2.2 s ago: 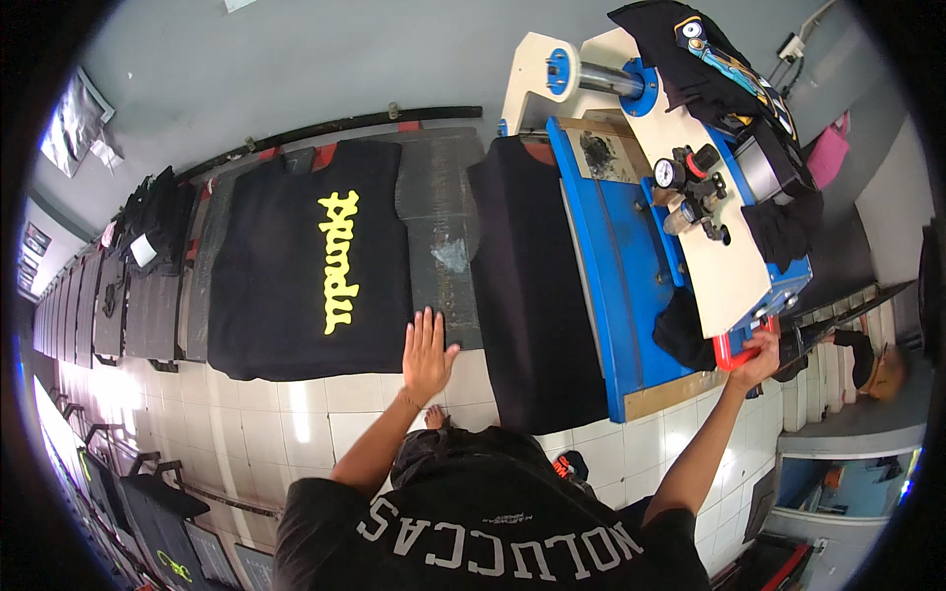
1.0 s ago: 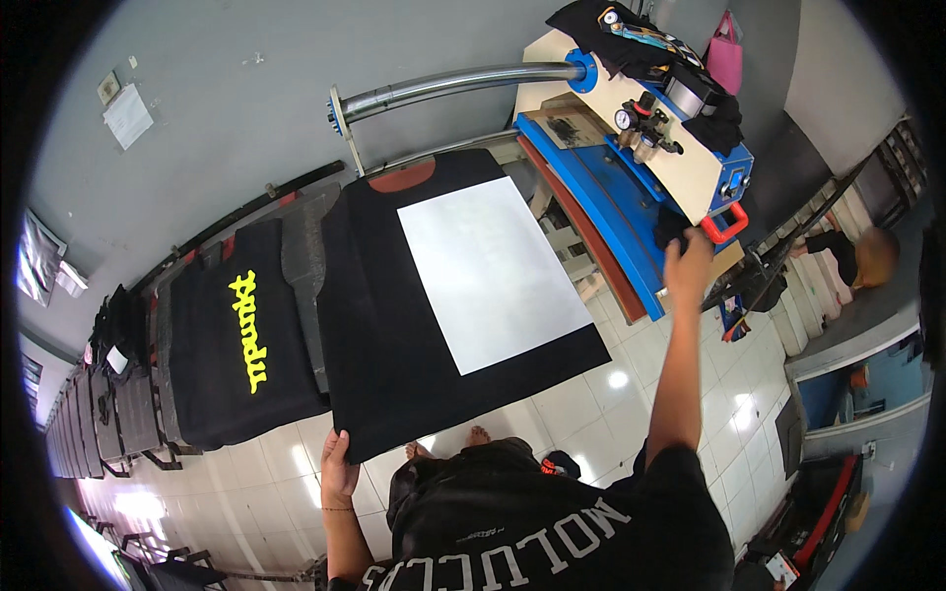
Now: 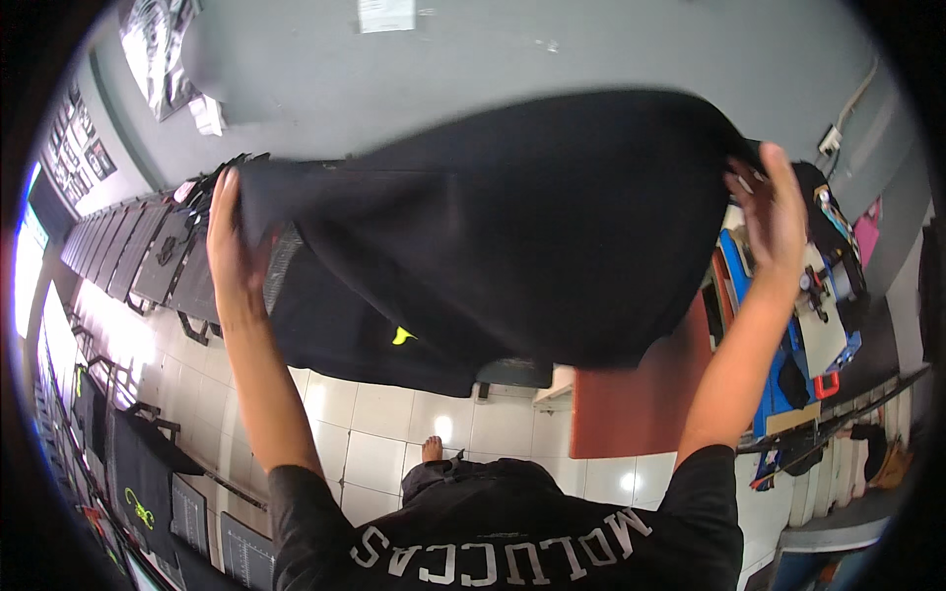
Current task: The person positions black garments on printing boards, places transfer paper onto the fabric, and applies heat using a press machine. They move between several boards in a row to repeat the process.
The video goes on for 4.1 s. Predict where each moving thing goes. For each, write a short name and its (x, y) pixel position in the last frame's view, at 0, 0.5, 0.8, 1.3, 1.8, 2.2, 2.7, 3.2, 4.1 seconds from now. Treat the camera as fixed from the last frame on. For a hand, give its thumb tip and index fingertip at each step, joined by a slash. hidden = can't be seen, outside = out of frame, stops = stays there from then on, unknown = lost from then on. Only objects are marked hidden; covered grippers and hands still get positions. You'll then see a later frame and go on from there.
black garment with neon yellow lettering: (532, 222) (371, 127) (301, 199) (281, 268) (352, 271) (355, 282) stops
white transfer paper sheet: (577, 178) (403, 34) (365, 154) (367, 272) (364, 281) stops
left hand: (226, 177)/(249, 162) (207, 101)/(218, 99) (197, 221)/(210, 214) (257, 339)/(262, 345) (263, 357)/(265, 363) (375, 418)/(379, 418) (536, 541)/(526, 538) (552, 588)/(537, 585) (530, 586)/(520, 578)
right hand: (772, 151)/(759, 145) (559, 31)/(552, 38) (530, 208)/(527, 207) (462, 388)/(463, 404) (454, 413)/(455, 417) (503, 524)/(522, 524) (532, 572)/(537, 572) outside outside

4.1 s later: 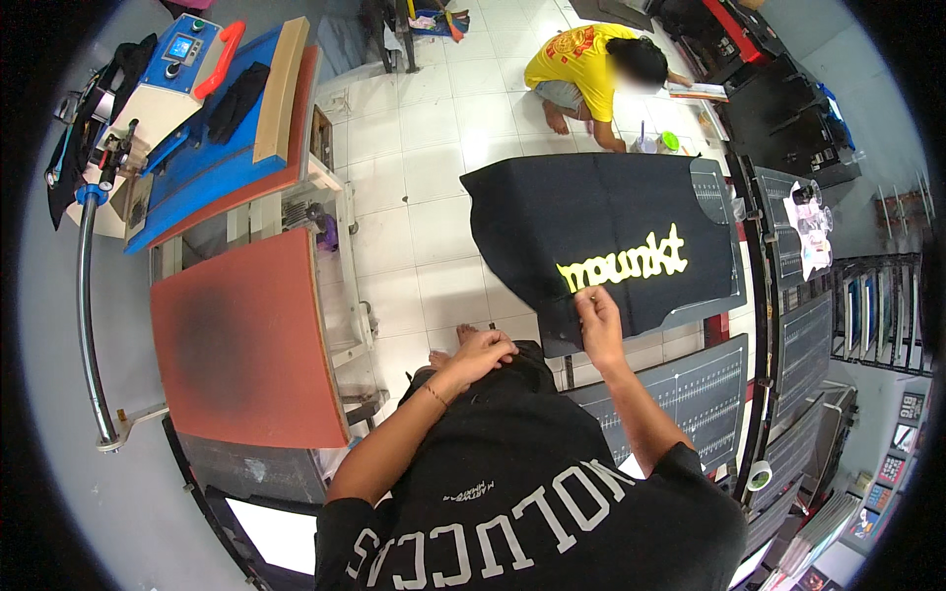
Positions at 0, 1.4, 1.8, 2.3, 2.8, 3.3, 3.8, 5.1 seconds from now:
black garment with neon yellow lettering: (599, 244) (637, 278) (369, 347) (202, 382) (151, 391) (95, 484) (228, 496) (311, 300)
white transfer paper sheet: (631, 467) (631, 467) (631, 467) (631, 467) (631, 467) (631, 467) (631, 467) (620, 552)
left hand: (516, 342)/(513, 349) (515, 242)/(492, 199) (440, 330)/(361, 248) (244, 380)/(326, 338) (210, 571)/(226, 573) unknown
right hand: (579, 296)/(572, 303) (552, 397)/(562, 352) unknown

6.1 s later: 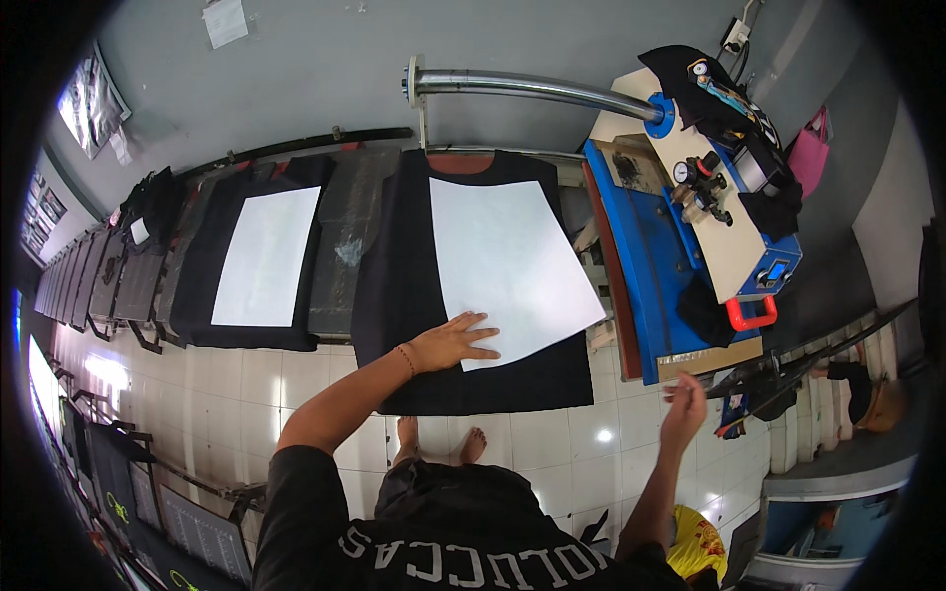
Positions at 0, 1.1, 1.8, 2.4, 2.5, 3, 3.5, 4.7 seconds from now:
white transfer paper sheet: (266, 256) (266, 256) (266, 256) (266, 256) (266, 256) (266, 256) (414, 239) (431, 81)
white transfer paper sheet: (510, 269) (789, 300) (789, 300) (789, 300) (789, 300) hidden hidden hidden
left hand: (463, 352)/(498, 355) (520, 386)/(531, 346) (575, 319)/(574, 304) (535, 361)/(537, 354) (503, 364)/(501, 356) (381, 335)/(376, 333) (404, 319)/(410, 320) (449, 107)/(446, 106)
right hand: (683, 384)/(678, 374) (720, 308)/(734, 315) (771, 317)/(782, 294) (769, 312)/(780, 289) (767, 313)/(778, 295) (577, 376)/(568, 372) (428, 308)/(435, 305) (463, 36)/(468, 34)

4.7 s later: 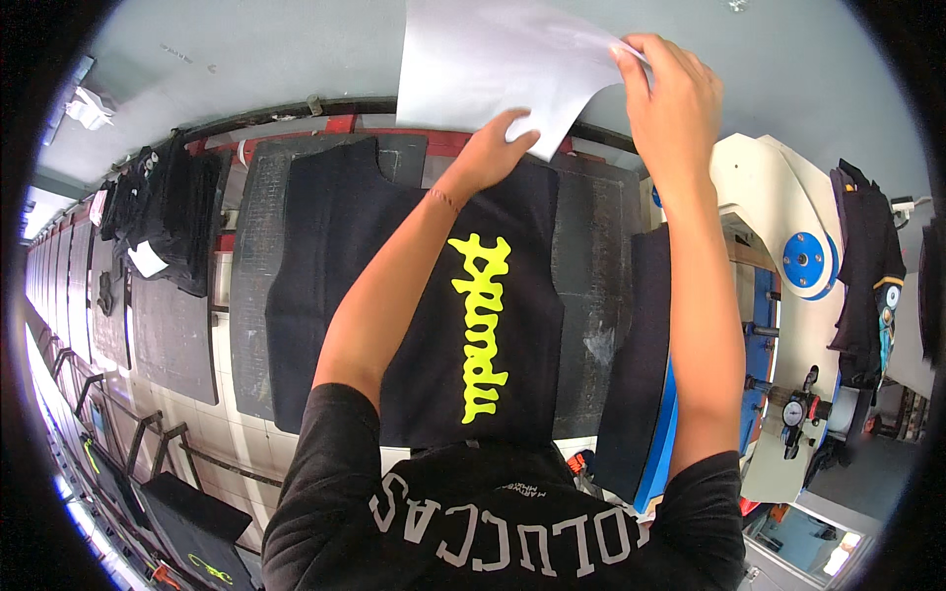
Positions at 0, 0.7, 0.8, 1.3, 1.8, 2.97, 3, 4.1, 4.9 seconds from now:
black garment with neon yellow lettering: (421, 303) (418, 292) (421, 290) (403, 296) (403, 296) (403, 296) (403, 296) (416, 340) (402, 335)
white transfer paper sheet: (503, 66) (746, 395) (741, 408) (691, 434) (652, 514) outside outside outside outside
left hand: (537, 136)/(525, 118) (544, 173)/(544, 169) (545, 164)/(542, 167) (546, 427)/(562, 385) (542, 461)/(523, 396) outside outside (449, 444)/(460, 423) (307, 445)/(300, 427)
right hand: (617, 52)/(627, 48) (804, 488)/(812, 477) (799, 501)/(805, 489) (777, 521)/(779, 511) (729, 559)/(735, 542) (772, 505)/(770, 497) (771, 505)/(769, 497) (780, 473)/(769, 466) (777, 468)/(771, 464)

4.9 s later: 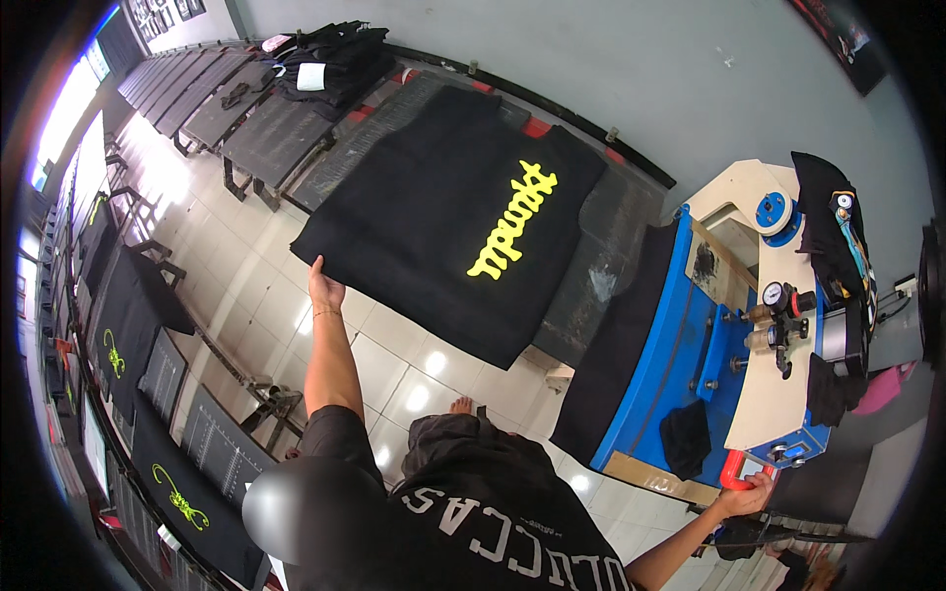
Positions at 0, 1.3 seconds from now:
black garment with neon yellow lettering: (451, 222) (469, 202)
left hand: (320, 255)/(323, 243) (569, 295)/(558, 260)

